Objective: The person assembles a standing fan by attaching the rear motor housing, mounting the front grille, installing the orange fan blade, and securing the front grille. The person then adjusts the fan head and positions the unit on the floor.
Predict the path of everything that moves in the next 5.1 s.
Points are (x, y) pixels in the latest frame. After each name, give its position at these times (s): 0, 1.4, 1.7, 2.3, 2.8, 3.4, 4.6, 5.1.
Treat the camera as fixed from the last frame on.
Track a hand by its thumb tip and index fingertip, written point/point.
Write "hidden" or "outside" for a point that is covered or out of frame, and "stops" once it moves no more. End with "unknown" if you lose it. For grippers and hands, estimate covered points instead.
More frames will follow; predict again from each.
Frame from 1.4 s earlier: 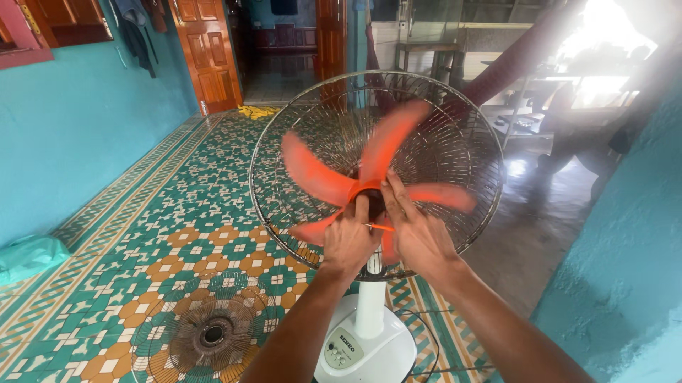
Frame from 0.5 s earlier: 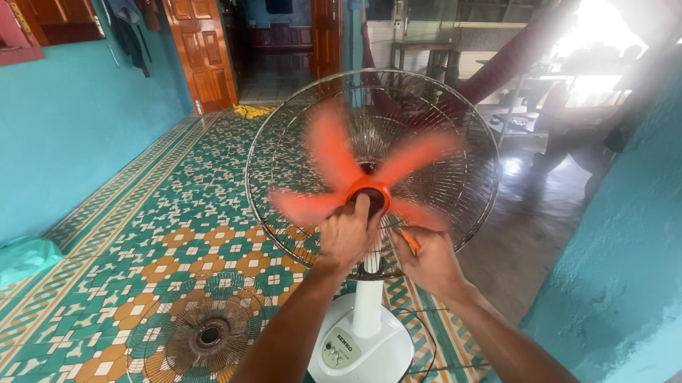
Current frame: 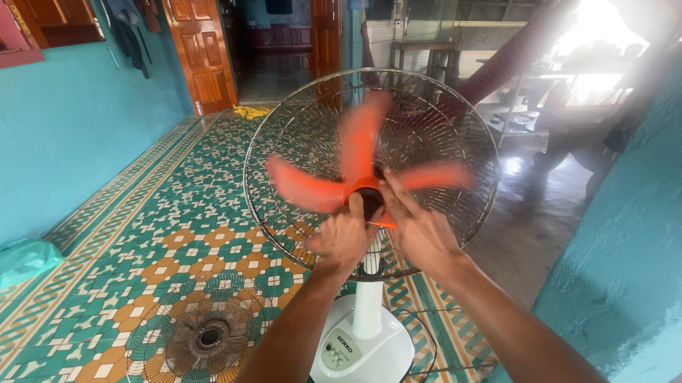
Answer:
orange fan blade: (364, 191) (366, 193) (362, 193) (360, 194) (349, 197) (334, 194) (324, 194) (325, 193)
black blade locking cap: (368, 202) (366, 202) (364, 201) (360, 204) (347, 205) (323, 198) (314, 203) (316, 200)
orange screwdriver: (385, 224) (392, 236) (392, 197) (526, 144) (507, 166) (451, 211) hidden (433, 168)
left hand: (379, 210)/(356, 205) (380, 210)/(352, 203) (379, 209)/(353, 205) (375, 212)/(348, 204) (359, 213)/(334, 203) (332, 209)/(320, 192) (324, 217)/(311, 191) (324, 210)/(311, 185)
right hand: (405, 228)/(387, 183) (393, 240)/(390, 226) (389, 202)/(385, 185) (490, 141)/(493, 138) (475, 162)/(479, 163) (424, 193)/(429, 184) (410, 163)/(409, 170) (422, 172)/(416, 175)

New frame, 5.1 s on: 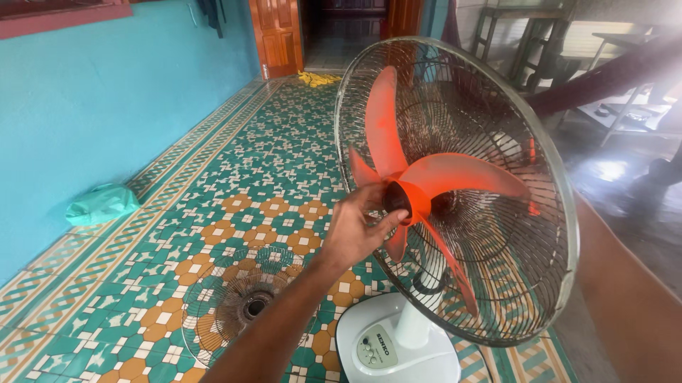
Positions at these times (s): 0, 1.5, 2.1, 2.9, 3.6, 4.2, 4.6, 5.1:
white standing fan with rear wire guard: (432, 268) (426, 275) (421, 281) (422, 276) stops
black blade locking cap: (395, 200) (392, 207) (398, 213) (402, 210) (401, 213) (401, 209) (399, 209) (394, 205)
orange screwdriver: (533, 176) (577, 147) (449, 210) (457, 225) (458, 228) (454, 227) (449, 235) (436, 235)
left hand: (404, 214)/(391, 181) (392, 207)/(386, 197) (414, 215)/(401, 201) (400, 195)/(396, 211) (404, 209)/(389, 195) (411, 214)/(388, 188) (405, 196)/(390, 194) (393, 188)/(390, 197)
right hand: (517, 179)/(507, 181) (538, 152)/(556, 171) (487, 231)/(490, 231) (483, 237)/(479, 224) (485, 240)/(479, 228) (481, 236)/(470, 223) (474, 247)/(464, 228) (459, 249)/(453, 229)

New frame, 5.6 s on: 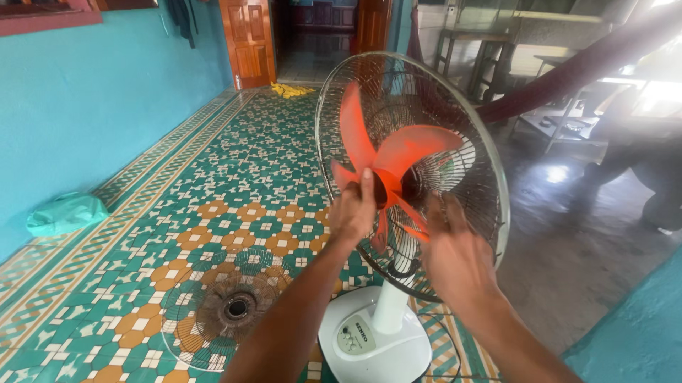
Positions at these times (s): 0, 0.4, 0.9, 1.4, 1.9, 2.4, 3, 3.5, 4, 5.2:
white standing fan with rear wire guard: (403, 255) (411, 261) (407, 260) (402, 250) (398, 245) (393, 295) stops
orange fan blade: (384, 182) (406, 177) stops
black blade locking cap: (374, 189) (412, 189) stops
orange screwdriver: (417, 234) (495, 289) (532, 272) (570, 218) (588, 232) (367, 303) outside outside outside hidden
round wire front grille: (237, 309) (237, 309) (237, 309) (237, 309) (237, 309) (237, 309) (237, 309) (225, 306) (211, 300) (363, 279)
left hand: (363, 172)/(360, 188) (328, 150)/(312, 156) (314, 131)/(319, 154) (313, 150)/(310, 159) (322, 171)/(288, 163) (342, 319)/(318, 275) outside outside (169, 298)/(169, 314) (234, 275)/(255, 271)
right hand: (426, 238)/(439, 203) (474, 278)/(525, 249) (513, 257)/(514, 244) (537, 218)/(535, 195) (559, 220)/(588, 211) (354, 296)/(361, 281) outside (292, 380)/(300, 351) (280, 301)/(276, 298) (545, 315)/(525, 292)

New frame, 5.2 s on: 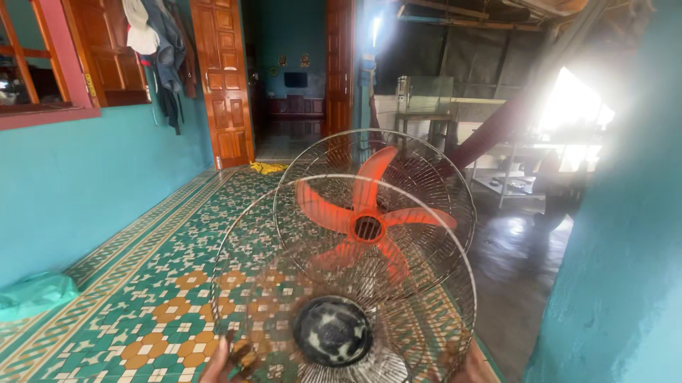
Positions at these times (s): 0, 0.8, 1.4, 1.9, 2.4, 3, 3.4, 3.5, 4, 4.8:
white standing fan with rear wire guard: (368, 287) (368, 287) (368, 287) (350, 296) (347, 296) (344, 296) (348, 298) (350, 301) stops
round wire front grille: (334, 330) (366, 293) (375, 268) (373, 268) (370, 268) (374, 266) (373, 269) (377, 272) (382, 273) (376, 306)
left hand: (215, 342)/(234, 340) (280, 257)/(267, 247) (254, 220)/(273, 226) (252, 219)/(268, 222) (257, 220)/(266, 225) (257, 221)/(269, 222) (261, 233)/(266, 229) (266, 243)/(268, 230) (280, 265)/(280, 241) (280, 258)/(272, 257)
right hand: (486, 346)/(471, 330) (461, 300)/(460, 295) (462, 282)/(483, 279) (460, 281)/(478, 277) (456, 284)/(476, 282) (459, 280)/(475, 276) (457, 283)/(473, 278) (458, 282)/(474, 278) (469, 288)/(481, 293) (505, 323)/(503, 307)

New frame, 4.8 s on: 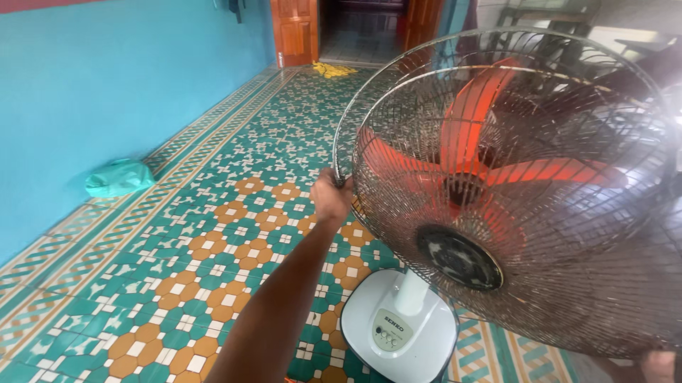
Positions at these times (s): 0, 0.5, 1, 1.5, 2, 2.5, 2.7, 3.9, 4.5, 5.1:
round wire front grille: (460, 256) (452, 254) (464, 229) (468, 213) (473, 211) (466, 207) (465, 209) (461, 210) (457, 212) (461, 222)
left hand: (351, 179)/(341, 177) (347, 181)/(338, 181) (344, 180)/(339, 157) (349, 147)/(346, 134) (335, 161)/(340, 147) (337, 156)/(338, 139) (337, 155)/(338, 141) (336, 148)/(345, 137) (331, 150)/(340, 141) (377, 157)/(332, 127)
right hand: (650, 321)/(641, 294) (635, 315)/(616, 299) (642, 286)/(602, 257) (651, 257)/(606, 224) (661, 236)/(609, 221) (650, 232)/(611, 223) (654, 233)/(614, 225) (640, 249)/(604, 245) (634, 249)/(603, 243) (629, 251)/(605, 242)

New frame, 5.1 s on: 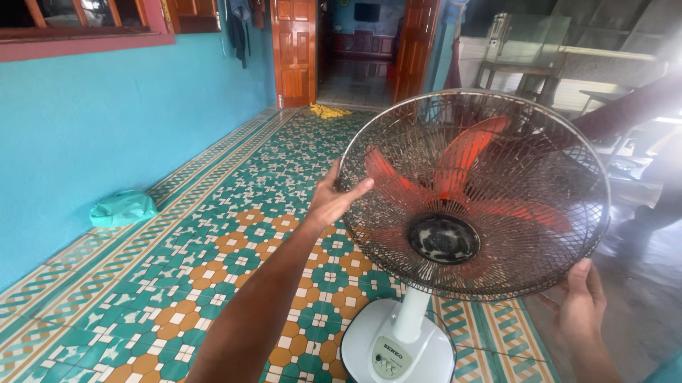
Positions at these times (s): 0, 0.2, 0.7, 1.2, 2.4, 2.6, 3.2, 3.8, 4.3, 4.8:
white standing fan with rear wire guard: (425, 264) (424, 258) (425, 256) (427, 256) (430, 254) stops
left hand: (369, 181)/(332, 157) (376, 180)/(338, 157) (371, 177)/(338, 149) (374, 178)/(341, 150) (385, 124)/(377, 120) (385, 119)/(375, 120) (471, 104)/(444, 92) (470, 100)/(444, 96) (453, 100)/(428, 95) (375, 82)/(369, 103)
right hand: (584, 262)/(568, 257) (577, 259)/(560, 252) (569, 252)/(565, 239) (582, 227)/(593, 213) (475, 156)/(522, 96) (473, 156)/(521, 98) (473, 153)/(515, 99) (498, 116)/(515, 103) (547, 95)/(558, 129) (527, 91)/(546, 96)

